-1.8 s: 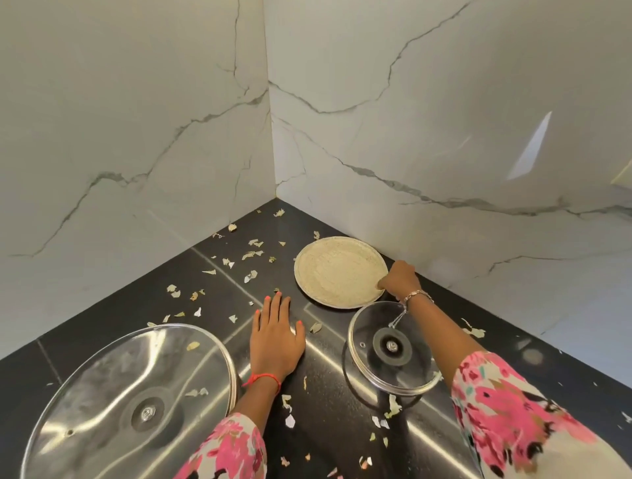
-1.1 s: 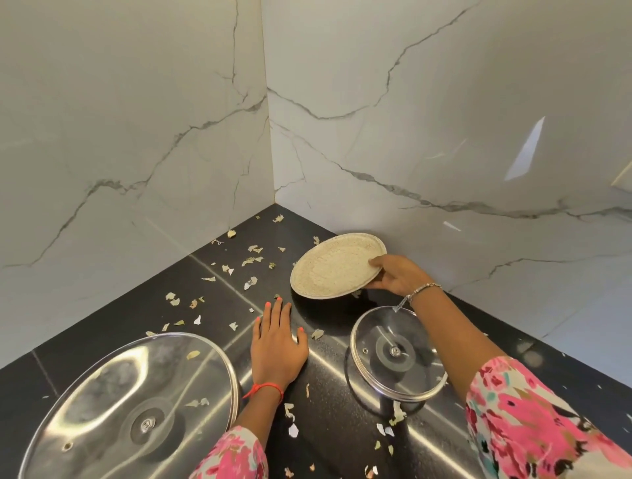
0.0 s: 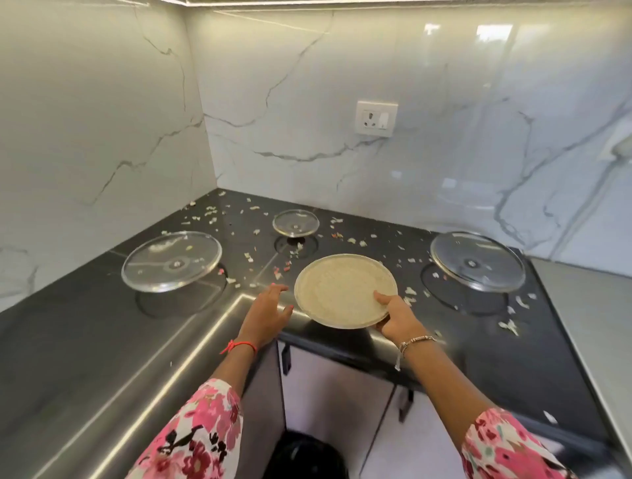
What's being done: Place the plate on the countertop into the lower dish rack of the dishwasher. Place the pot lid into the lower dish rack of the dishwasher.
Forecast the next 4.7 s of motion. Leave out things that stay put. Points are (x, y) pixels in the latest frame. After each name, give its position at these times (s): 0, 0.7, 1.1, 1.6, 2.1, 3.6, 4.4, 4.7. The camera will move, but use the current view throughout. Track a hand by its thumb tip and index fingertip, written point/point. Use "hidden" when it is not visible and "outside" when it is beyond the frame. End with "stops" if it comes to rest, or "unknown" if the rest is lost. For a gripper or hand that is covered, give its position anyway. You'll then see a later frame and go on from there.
beige round plate: (346, 290) outside outside outside outside outside outside outside
left hand: (290, 306)/(286, 287) outside outside outside outside outside outside outside
right hand: (370, 296)/(370, 293) outside outside unknown

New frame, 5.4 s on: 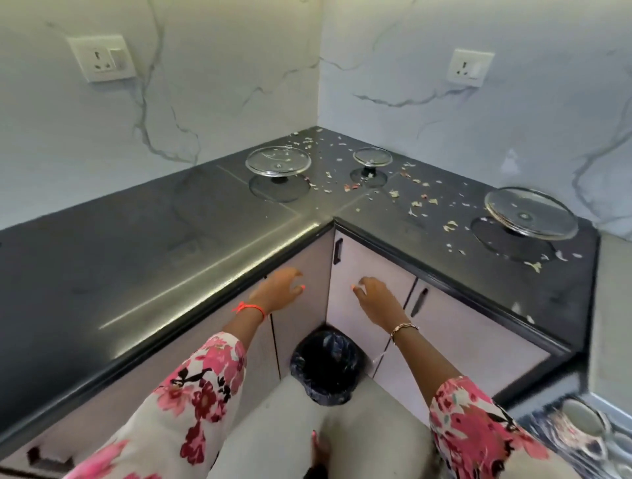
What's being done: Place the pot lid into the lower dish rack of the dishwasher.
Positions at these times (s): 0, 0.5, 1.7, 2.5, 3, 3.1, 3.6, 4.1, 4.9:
large glass pot lid: (278, 161) (278, 161) (284, 166) (332, 224) (366, 435) outside outside outside outside
left hand: (301, 285)/(299, 273) (275, 215)/(270, 209) (266, 186)/(253, 180) (287, 250)/(277, 237) (300, 434)/(293, 394) (307, 469)/(303, 420) outside outside outside
right hand: (356, 285)/(361, 288) (322, 195)/(327, 205) (300, 177)/(298, 174) (356, 240)/(354, 232) (403, 469)/(401, 455) outside outside outside outside

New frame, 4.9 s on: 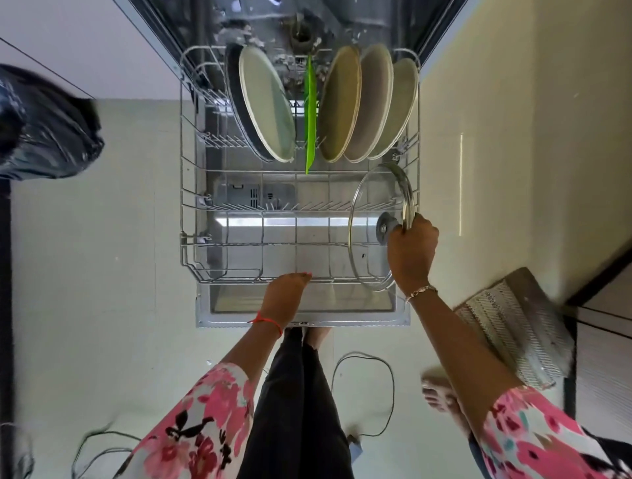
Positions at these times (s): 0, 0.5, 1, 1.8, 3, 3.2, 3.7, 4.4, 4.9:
large glass pot lid: (381, 227) (362, 226) (354, 220) hidden hidden hidden hidden hidden hidden
left hand: (296, 279)/(310, 264) (294, 276)/(310, 264) (276, 276)/(280, 251) unknown
right hand: (405, 221)/(398, 227) (365, 222)/(369, 223) (326, 219)/(355, 199) unknown

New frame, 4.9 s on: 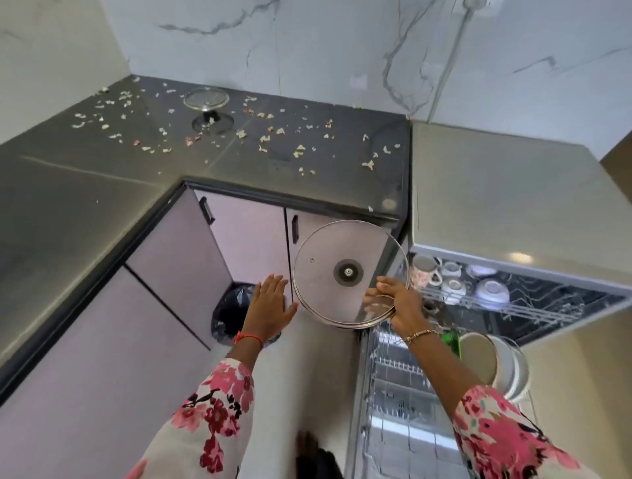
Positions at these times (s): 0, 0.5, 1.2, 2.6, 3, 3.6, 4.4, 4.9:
large glass pot lid: (350, 274) (429, 478) outside (464, 446) (474, 442) hidden hidden hidden
left hand: (297, 300)/(286, 277) outside/(337, 455) outside outside outside/(450, 466) (328, 343)/(304, 315) (190, 174)/(177, 163) (191, 132)/(179, 126)
right hand: (377, 289)/(376, 283) outside outside (479, 448)/(485, 450) (492, 448)/(494, 434) (355, 324)/(357, 314) (243, 136)/(252, 148) (221, 97)/(225, 107)

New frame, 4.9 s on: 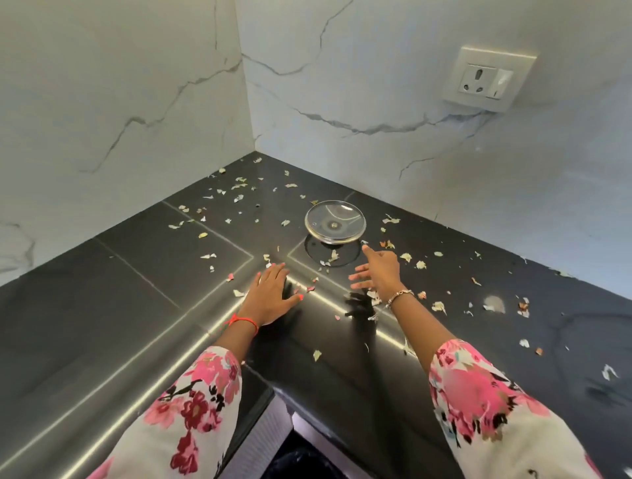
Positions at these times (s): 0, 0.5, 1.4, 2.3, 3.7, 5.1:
small glass pot lid: (335, 222) (336, 224) (358, 297) outside outside outside
left hand: (305, 294)/(291, 269) (308, 272)/(301, 249) (305, 366)/(293, 330) unknown
right hand: (362, 248)/(364, 261) (339, 230)/(345, 235) (370, 328)/(373, 316) outside outside outside

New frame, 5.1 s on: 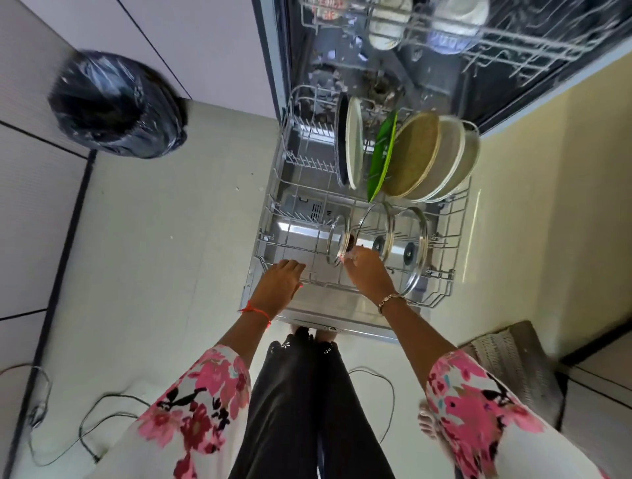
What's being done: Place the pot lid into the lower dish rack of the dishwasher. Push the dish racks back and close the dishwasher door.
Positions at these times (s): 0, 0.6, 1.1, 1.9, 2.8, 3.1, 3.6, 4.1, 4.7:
small glass pot lid: (339, 241) (373, 75) stops
lower wire dish rack: (363, 202) (363, 202) (366, 203) (385, 102) (387, 82) stops
steel dishwasher door: (346, 242) (346, 242) (346, 242) (346, 242) (346, 242) (346, 242) (346, 242) (348, 235) (365, 241)
left hand: (303, 285)/(305, 265) (323, 301)/(324, 285) (321, 285)/(327, 284) (348, 161)/(352, 163) (362, 103)/(366, 104) (352, 132)/(346, 122) (320, 292)/(318, 294) (306, 326)/(301, 320) (321, 319)/(308, 313)
right hand: (346, 257)/(348, 265) (364, 306)/(370, 297) (372, 295)/(366, 293) (392, 173)/(388, 174) (404, 112)/(400, 114) (403, 153)/(410, 146) (359, 297)/(356, 300) (347, 328)/(352, 328) (404, 337)/(401, 341)

